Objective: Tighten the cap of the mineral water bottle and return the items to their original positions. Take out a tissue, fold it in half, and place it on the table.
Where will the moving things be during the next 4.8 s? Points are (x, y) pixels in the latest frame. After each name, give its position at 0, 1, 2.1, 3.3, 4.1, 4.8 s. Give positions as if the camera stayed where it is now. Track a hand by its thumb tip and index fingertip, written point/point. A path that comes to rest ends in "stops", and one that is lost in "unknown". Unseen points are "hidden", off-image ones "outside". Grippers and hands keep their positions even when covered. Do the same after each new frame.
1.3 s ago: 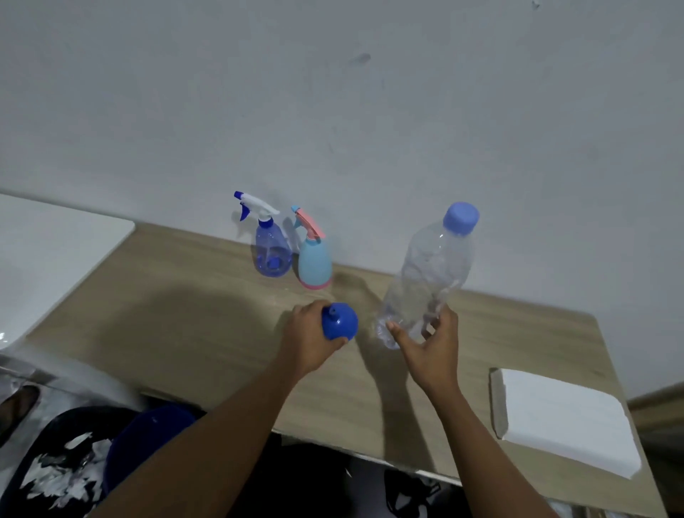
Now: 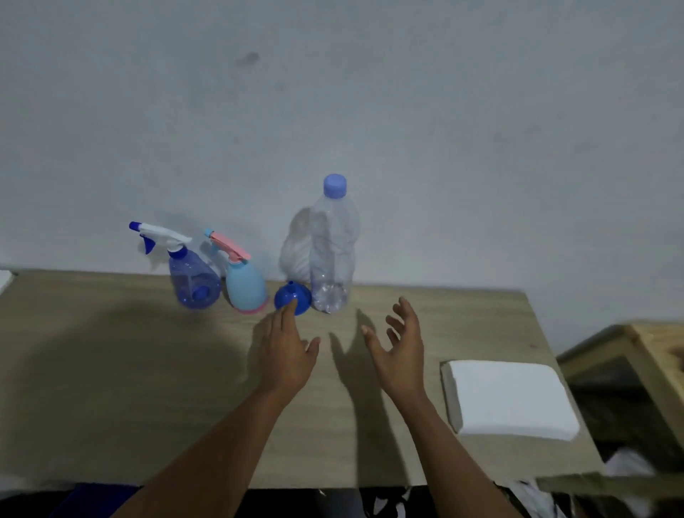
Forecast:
white tissue sheet: hidden (522, 408) (505, 440) (167, 370) (128, 316) (123, 379)
left hand: (318, 341)/(293, 305) (482, 447)/(465, 433) (448, 444)/(450, 404) (105, 389)/(116, 344) (75, 348)/(78, 297) (86, 361)/(74, 335)
right hand: (364, 329)/(397, 299) (575, 446)/(591, 439) (555, 439)/(550, 425) (217, 379)/(237, 342) (183, 323)/(175, 298) (176, 364)/(186, 349)

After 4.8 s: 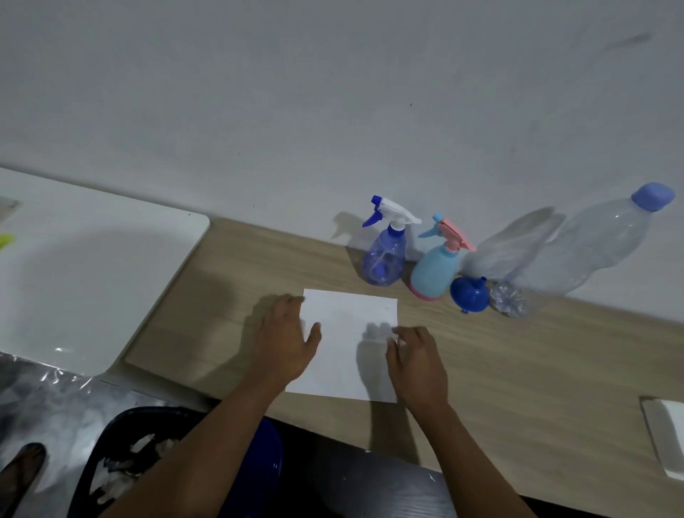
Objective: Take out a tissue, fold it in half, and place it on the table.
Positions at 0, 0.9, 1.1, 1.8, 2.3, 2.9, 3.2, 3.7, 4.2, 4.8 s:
white tissue sheet: (344, 345) (395, 345) (432, 355) (562, 428) (530, 458) (377, 380) (337, 342) (333, 337) (339, 365) (517, 396)
left hand: (317, 322)/(301, 294) (387, 333)/(381, 305) (426, 343)/(419, 313) (557, 417)/(546, 378) (523, 447)/(510, 405) (369, 367)/(361, 336) (328, 331)/(321, 304) (306, 335)/(306, 301) (311, 364)/(310, 360) (465, 388)/(467, 384)
right hand: (392, 342)/(394, 328) (401, 339)/(407, 310) (440, 350)/(446, 320) (573, 427)/(576, 392) (541, 458)/(544, 419) (386, 375)/(392, 343) (345, 337)/(352, 307) (359, 332)/(363, 300) (370, 366)/(360, 353) (567, 400)/(567, 399)

